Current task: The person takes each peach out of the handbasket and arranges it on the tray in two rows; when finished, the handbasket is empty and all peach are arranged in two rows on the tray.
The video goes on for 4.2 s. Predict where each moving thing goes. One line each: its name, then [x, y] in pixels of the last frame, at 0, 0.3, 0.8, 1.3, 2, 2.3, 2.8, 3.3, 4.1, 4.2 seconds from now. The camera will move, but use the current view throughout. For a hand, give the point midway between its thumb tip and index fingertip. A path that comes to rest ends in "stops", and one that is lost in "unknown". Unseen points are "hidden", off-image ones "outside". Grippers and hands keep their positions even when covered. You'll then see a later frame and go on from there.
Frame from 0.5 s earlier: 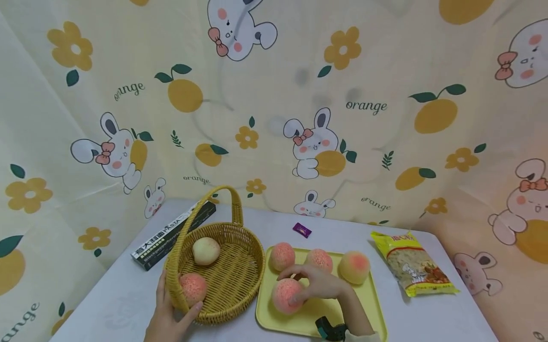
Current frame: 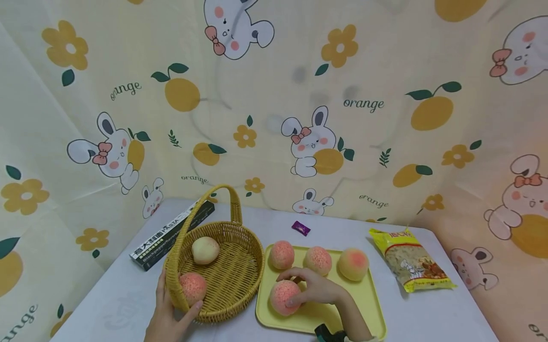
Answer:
right hand: [288, 291] [286, 291] [285, 295] [287, 294] [287, 279] [280, 272] [239, 257] [214, 257] [194, 276] [194, 277]

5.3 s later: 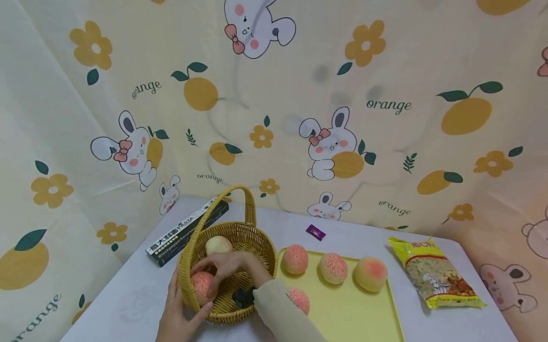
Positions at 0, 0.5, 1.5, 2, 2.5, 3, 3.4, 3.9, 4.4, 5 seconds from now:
speckled pink peach: [203, 287] [204, 281] [240, 256] [276, 252] [313, 266] [334, 288] [336, 301] [336, 311] stops
right hand: [203, 283] [204, 278] [242, 251] [278, 247] [317, 259] [337, 281] [340, 295] [340, 303] stops

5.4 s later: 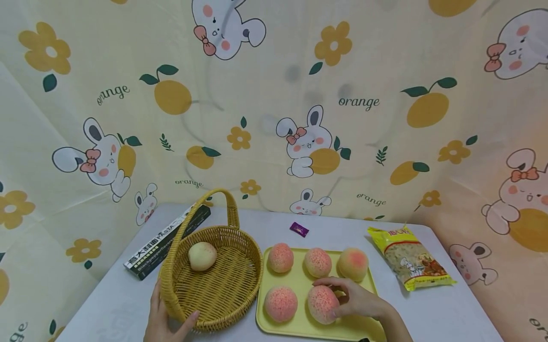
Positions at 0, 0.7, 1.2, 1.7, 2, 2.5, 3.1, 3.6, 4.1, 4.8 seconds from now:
right hand: [326, 298] [328, 295] [322, 277] [303, 265] [289, 262] [242, 254] [213, 244] [213, 245] [212, 250] [208, 253]

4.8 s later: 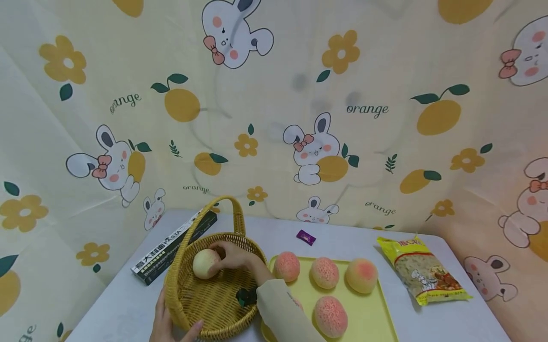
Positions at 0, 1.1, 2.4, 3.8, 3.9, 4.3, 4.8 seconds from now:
pale yellow and pink peach: [206, 264] [213, 264] [292, 234] [368, 306] [368, 307] [367, 315] [369, 317]
right hand: [214, 259] [214, 260] [294, 230] [367, 300] [367, 301] [367, 310] [368, 308]

